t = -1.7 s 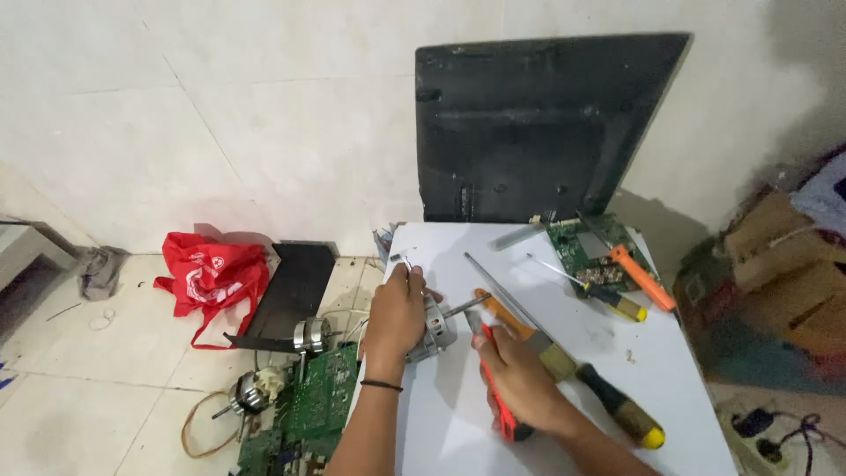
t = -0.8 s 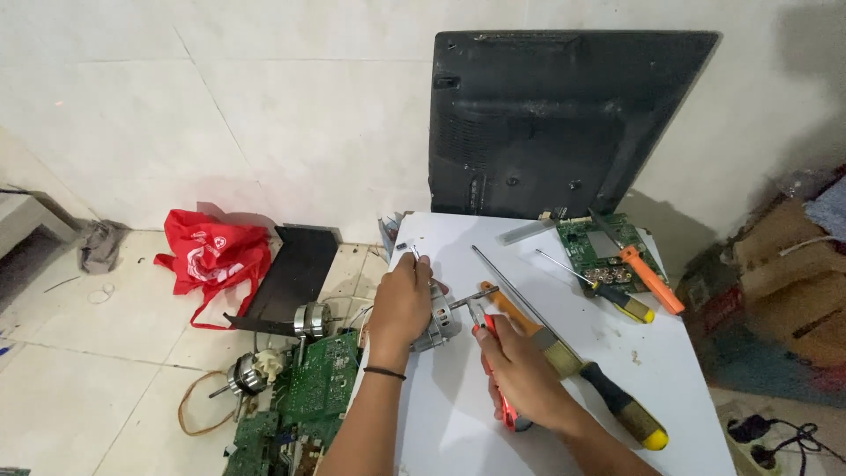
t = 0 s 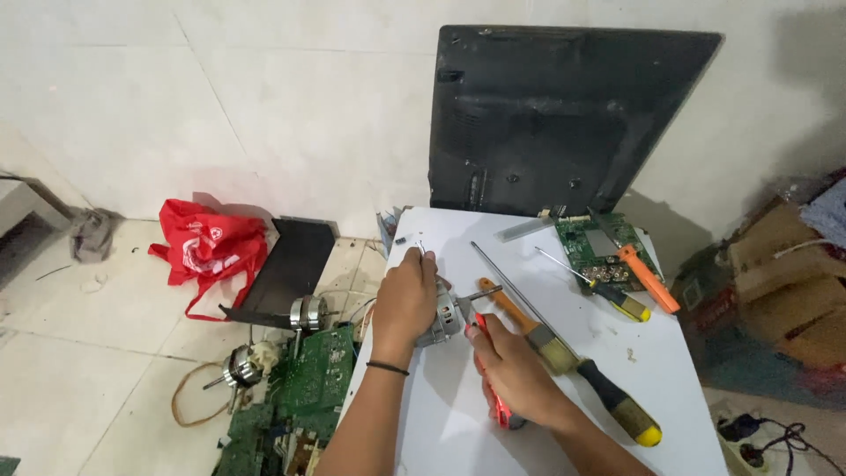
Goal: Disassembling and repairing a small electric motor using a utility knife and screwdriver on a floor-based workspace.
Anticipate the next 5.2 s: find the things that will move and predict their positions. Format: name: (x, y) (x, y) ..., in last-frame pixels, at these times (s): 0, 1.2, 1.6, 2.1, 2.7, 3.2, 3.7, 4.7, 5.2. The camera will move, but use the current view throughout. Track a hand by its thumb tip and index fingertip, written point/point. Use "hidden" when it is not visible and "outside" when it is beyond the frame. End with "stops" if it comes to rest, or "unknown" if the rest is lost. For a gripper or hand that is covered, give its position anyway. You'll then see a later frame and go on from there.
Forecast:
red utility knife: (492, 370) (494, 373) (497, 367) (494, 370) (499, 374) (506, 363) (511, 358) (496, 367) (494, 367)
right hand: (472, 333)/(471, 346) (475, 335)/(473, 348) (490, 349)/(474, 322) (476, 334)/(474, 348) (478, 337)/(477, 354) (487, 327)/(483, 341) (490, 323)/(493, 340) (476, 323)/(473, 342) (477, 325)/(475, 338)

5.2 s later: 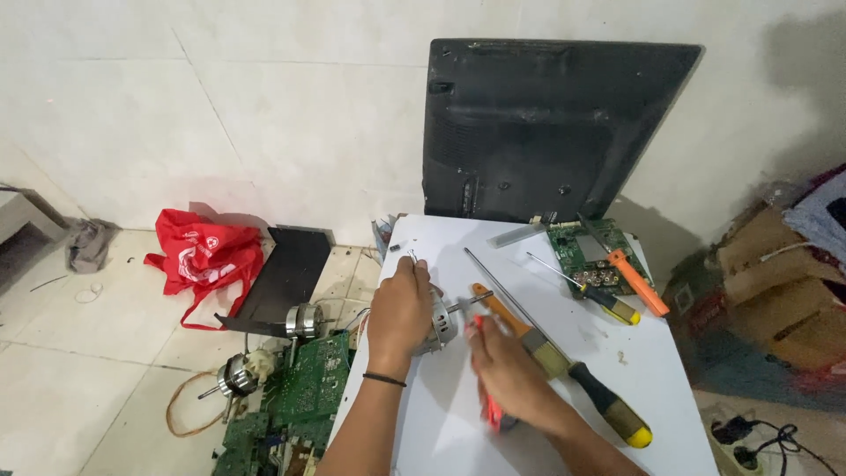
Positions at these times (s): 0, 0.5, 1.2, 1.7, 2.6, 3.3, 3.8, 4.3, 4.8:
red utility knife: (489, 372) (484, 376) (491, 367) (495, 365) (491, 378) (519, 341) stops
left hand: (423, 269)/(419, 280) (422, 266)/(420, 281) (422, 265)/(421, 277) (424, 265)/(422, 280) (426, 267)/(423, 280) (420, 269)/(427, 288) (421, 273)/(432, 293) stops
right hand: (472, 329)/(470, 342) (464, 341)/(465, 352) (475, 332)/(472, 341) (474, 328)/(477, 341) (470, 342)/(471, 354) (522, 301)/(505, 316) (513, 305)/(503, 318) (496, 317)/(494, 328) (493, 312)/(498, 332)

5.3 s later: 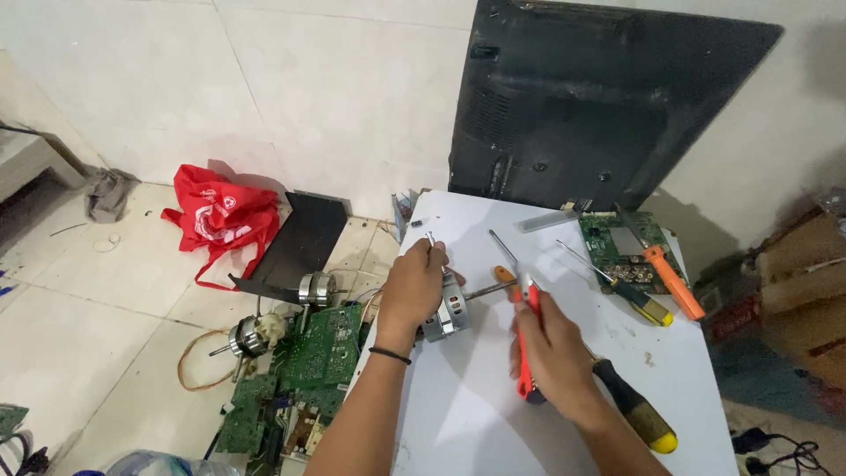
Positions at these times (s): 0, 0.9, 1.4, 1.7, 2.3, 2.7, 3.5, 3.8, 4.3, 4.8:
red utility knife: (529, 340) (513, 347) (510, 359) (506, 363) (519, 346) (517, 349) (509, 359) (516, 350) (511, 352) (508, 363)
right hand: (522, 310)/(507, 309) (497, 313)/(489, 326) (496, 330)/(484, 332) (487, 327)/(485, 348) (505, 315)/(501, 331) (504, 315)/(494, 323) (491, 327)/(491, 349) (500, 313)/(493, 330) (498, 318)/(486, 335) (489, 327)/(488, 351)

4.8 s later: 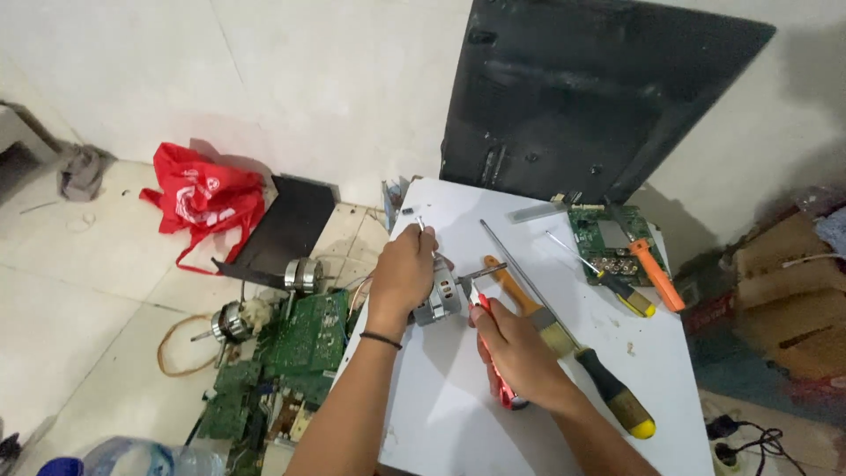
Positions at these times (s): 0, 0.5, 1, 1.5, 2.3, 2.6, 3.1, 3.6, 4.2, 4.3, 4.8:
red utility knife: (494, 349) (498, 341) (501, 339) (494, 353) (494, 351) (495, 344) (507, 329) (507, 328) (500, 342) (504, 332) (506, 332)
right hand: (476, 313)/(475, 338) (484, 309)/(474, 324) (487, 303)/(479, 319) (475, 317)/(469, 338) (475, 317)/(468, 335) (481, 314)/(472, 333) (506, 291)/(490, 304) (495, 306)/(493, 316) (481, 315)/(482, 325) (491, 307)/(488, 313) (490, 307)/(492, 315)

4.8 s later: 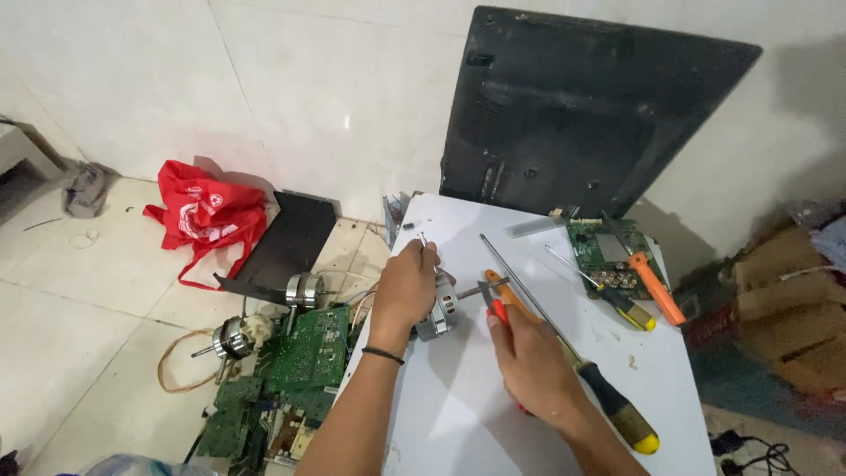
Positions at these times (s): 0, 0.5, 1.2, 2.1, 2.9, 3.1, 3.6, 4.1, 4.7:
red utility knife: (509, 349) (542, 323) (523, 331) (491, 346) (487, 350) (488, 350) (499, 347) (489, 350) (491, 355)
right hand: (493, 324)/(495, 332) (553, 289)/(526, 292) (521, 300)/(503, 307) (472, 342)/(474, 296) (476, 344)/(474, 297) (477, 341)/(476, 296) (489, 334)/(490, 290) (479, 350)/(475, 303) (483, 348)/(473, 303)

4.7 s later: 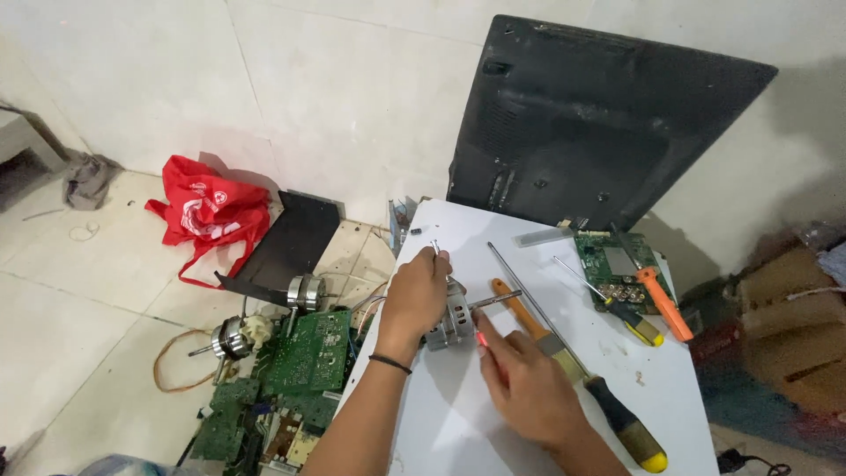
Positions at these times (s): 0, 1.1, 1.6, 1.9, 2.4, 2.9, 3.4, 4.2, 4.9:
red utility knife: (496, 365) (496, 363) (501, 364) (503, 361) (502, 364) (496, 363) (557, 346) (532, 342) (548, 348)
right hand: (488, 358)/(478, 311) (484, 360)/(477, 316) (492, 357)/(483, 312) (495, 354)/(486, 314) (492, 357)/(484, 313) (486, 358)/(477, 314) (561, 310)/(563, 281) (490, 319)/(517, 302) (521, 315)/(514, 316)

